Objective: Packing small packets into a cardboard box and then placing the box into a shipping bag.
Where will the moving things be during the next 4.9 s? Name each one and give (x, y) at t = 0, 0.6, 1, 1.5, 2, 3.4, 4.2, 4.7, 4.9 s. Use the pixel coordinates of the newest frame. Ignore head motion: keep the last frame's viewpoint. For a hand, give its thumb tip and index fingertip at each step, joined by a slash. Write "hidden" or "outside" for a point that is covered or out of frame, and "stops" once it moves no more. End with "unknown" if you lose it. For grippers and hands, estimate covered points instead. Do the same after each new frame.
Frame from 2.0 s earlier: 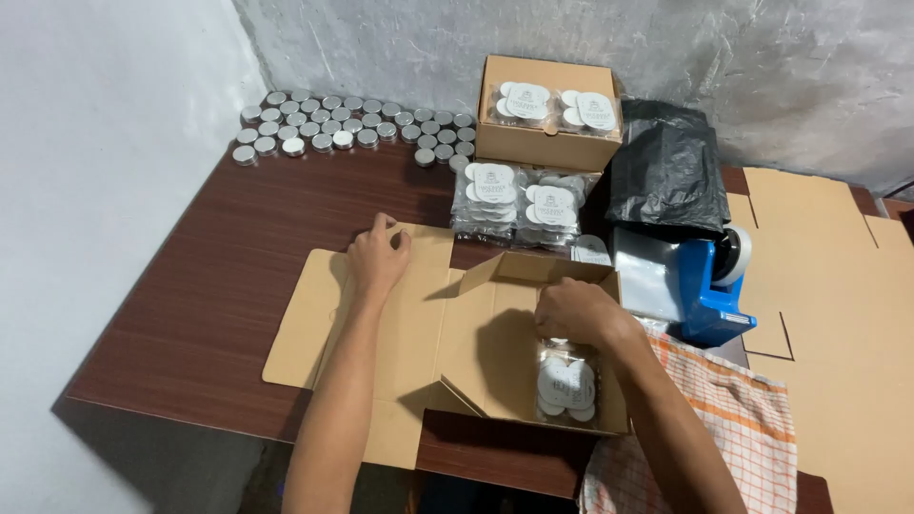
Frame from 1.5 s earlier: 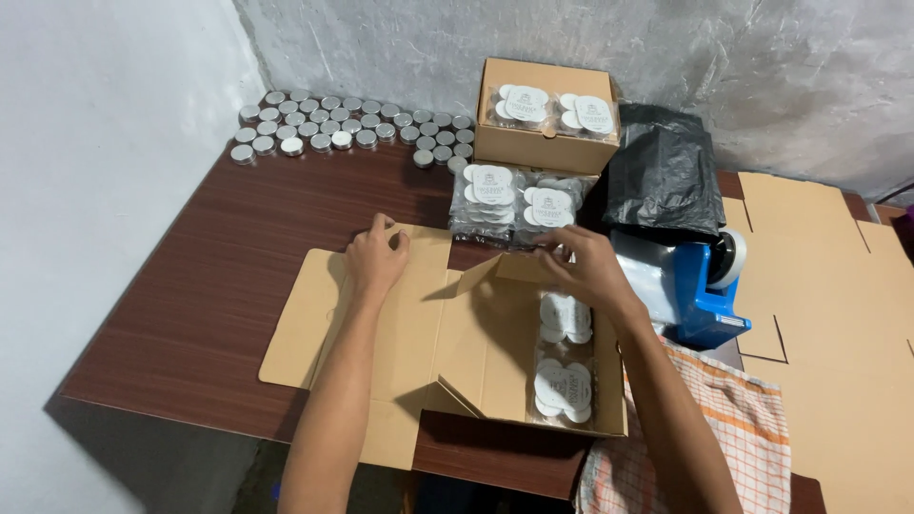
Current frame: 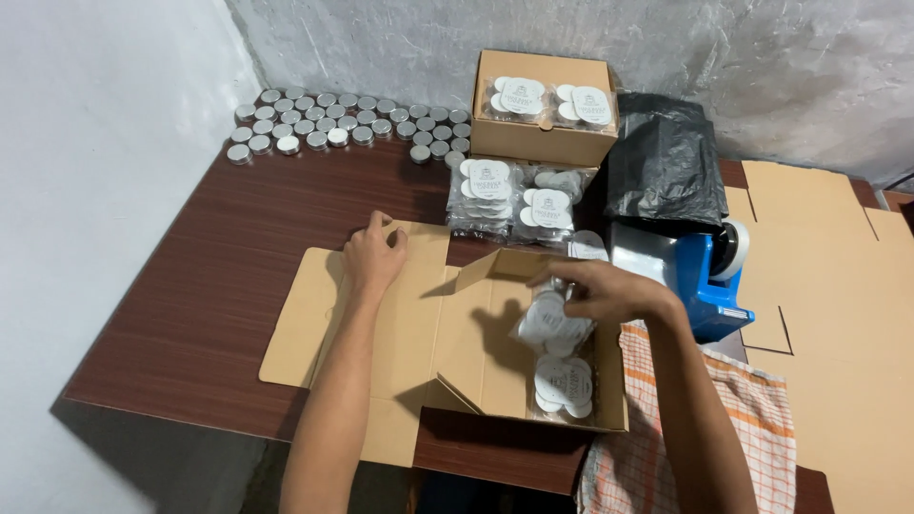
clear packet of white tealights: (550, 317) (566, 368) (567, 379) stops
clear packet of white tealights: (547, 208) (547, 208) (547, 208) (547, 208) (547, 211) (564, 288) (561, 298) (556, 315) (556, 315)
right hand: (564, 309)/(532, 284) (531, 343)/(535, 346) (536, 337)/(540, 333) (553, 245)/(552, 235) (559, 236)/(561, 227) (596, 281)/(555, 246) (513, 332)/(515, 332) (524, 306)/(516, 296) (552, 238)/(553, 221)

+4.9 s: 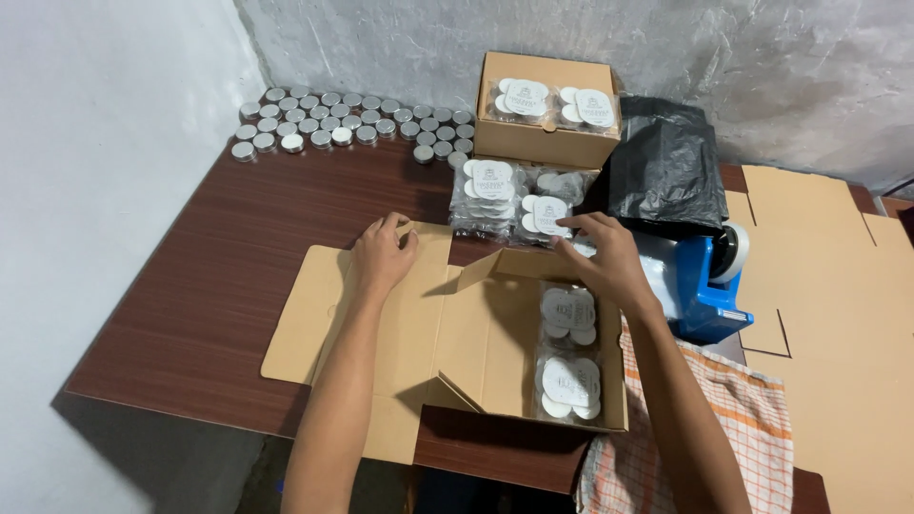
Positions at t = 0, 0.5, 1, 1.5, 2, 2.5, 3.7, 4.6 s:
clear packet of white tealights: (546, 216) (546, 216) (561, 224) (568, 234) (507, 361) (505, 370) stops
right hand: (556, 239)/(557, 223) (559, 227)/(568, 235) (576, 233)/(590, 230) (598, 244)/(601, 180) (529, 344)/(487, 331) (513, 371)/(474, 364) (535, 310)/(543, 318) (552, 241)/(568, 257)

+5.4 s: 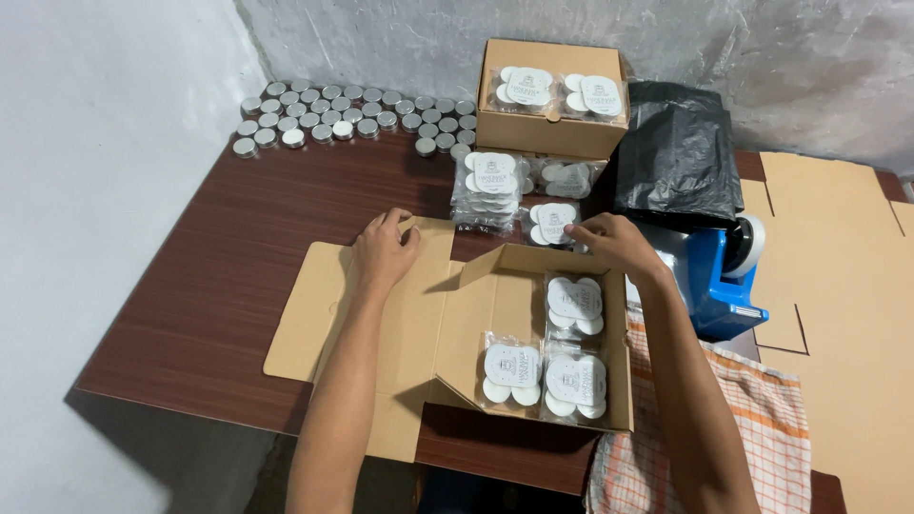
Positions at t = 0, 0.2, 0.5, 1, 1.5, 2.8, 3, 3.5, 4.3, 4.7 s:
clear packet of white tealights: (553, 224) (553, 221) (561, 215) (521, 270) (510, 306) stops
clear packet of white tealights: (490, 173) (490, 173) (490, 173) (490, 173) (490, 173) (490, 173) (490, 173) (503, 179) (512, 365) (506, 381)
right hand: (560, 227)/(571, 230) (576, 225)/(575, 219) (584, 219)/(584, 207) (558, 254)/(551, 245) (538, 284)/(516, 284) (546, 243)/(543, 237) (531, 207)/(537, 208) (536, 186)/(537, 191) (535, 355)/(509, 343) (495, 380)/(481, 373)

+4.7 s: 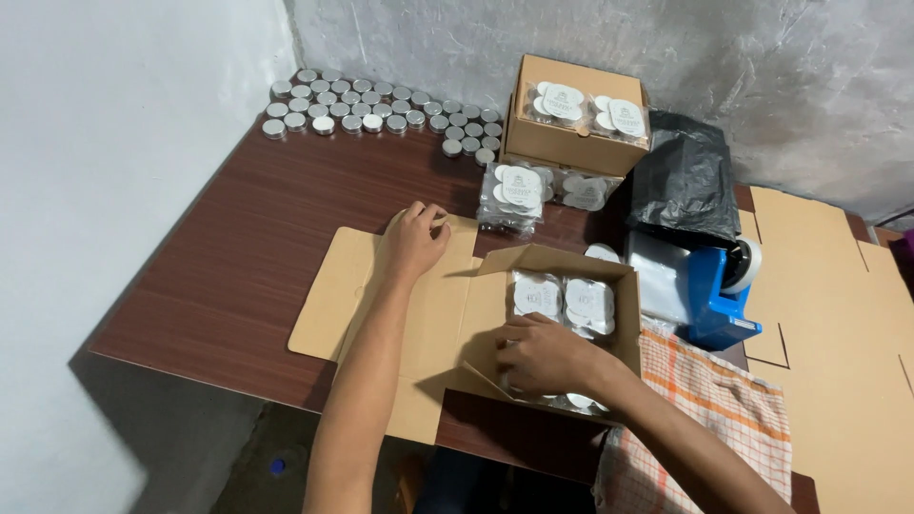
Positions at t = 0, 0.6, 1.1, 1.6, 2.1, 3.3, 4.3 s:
clear packet of white tealights: (517, 187) (517, 187) (520, 192) (550, 199) (539, 297) stops
clear packet of white tealights: hidden hidden hidden (513, 197) (513, 197) (518, 195) (582, 371)
right hand: (513, 372)/(498, 365) (523, 218)/(530, 220) (539, 210)/(543, 214) (575, 208)/(579, 204) (564, 288)/(547, 277) (527, 221)/(532, 219) (607, 363)/(570, 325)

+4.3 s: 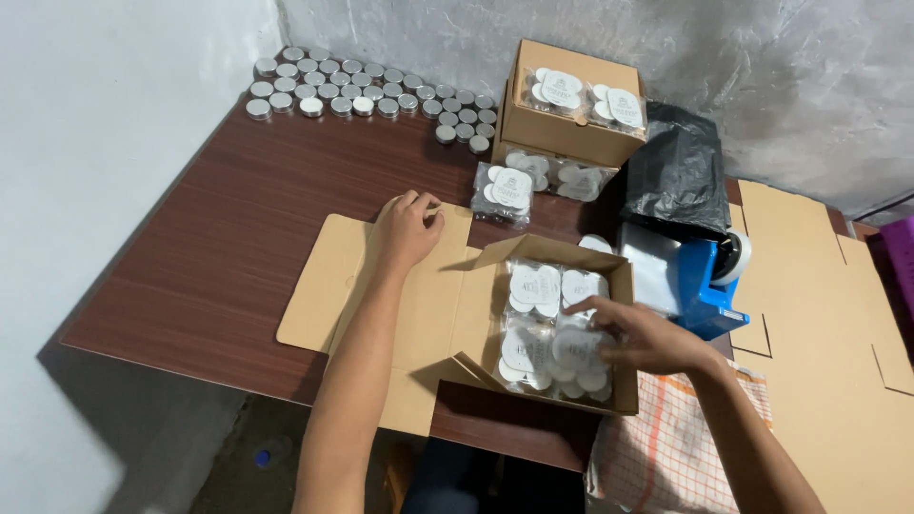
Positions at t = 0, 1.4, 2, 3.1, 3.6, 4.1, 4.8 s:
clear packet of white tealights: (507, 188) (505, 182) (569, 204) (583, 295) (594, 289) stops
clear packet of white tealights: hidden hidden (505, 193) (505, 193) (505, 193) (508, 192) (528, 320)
right hand: (603, 351)/(567, 313) (522, 195)/(533, 208) (599, 203)/(598, 177) (573, 310)/(570, 310) (527, 212)/(536, 208) (517, 208)/(533, 208) (557, 312)/(525, 259)

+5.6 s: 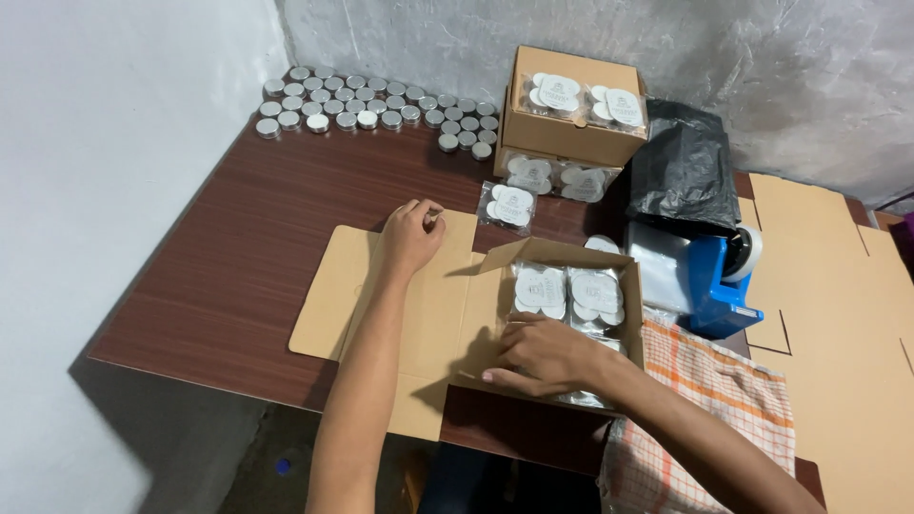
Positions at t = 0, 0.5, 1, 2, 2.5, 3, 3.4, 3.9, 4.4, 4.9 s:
open cardboard box with lid flap: (523, 324) (523, 324) (523, 324) (523, 324) (523, 324) (523, 324) (523, 324) (523, 324) (492, 357) (496, 375)
clear packet of white tealights: (508, 206) (508, 206) (508, 206) (537, 295) (529, 303) (530, 303) (533, 296) (549, 314) stops
left hand: (439, 221)/(439, 214) (440, 222)/(439, 215) (439, 221)/(439, 215) (439, 222)/(440, 215) (441, 222)/(440, 215) (440, 224)/(440, 217) (441, 224)/(440, 217) (447, 226)/(444, 217) (472, 242)/(464, 237) (415, 423)/(387, 382)
right hand: (494, 379)/(518, 380) (497, 285)/(503, 284) (510, 215)/(536, 221) (550, 286)/(524, 268) (495, 332)/(512, 309) (486, 337)/(498, 312) (503, 330)/(520, 315) (508, 329)/(505, 308) (575, 308)/(552, 284) (574, 372)/(556, 309)

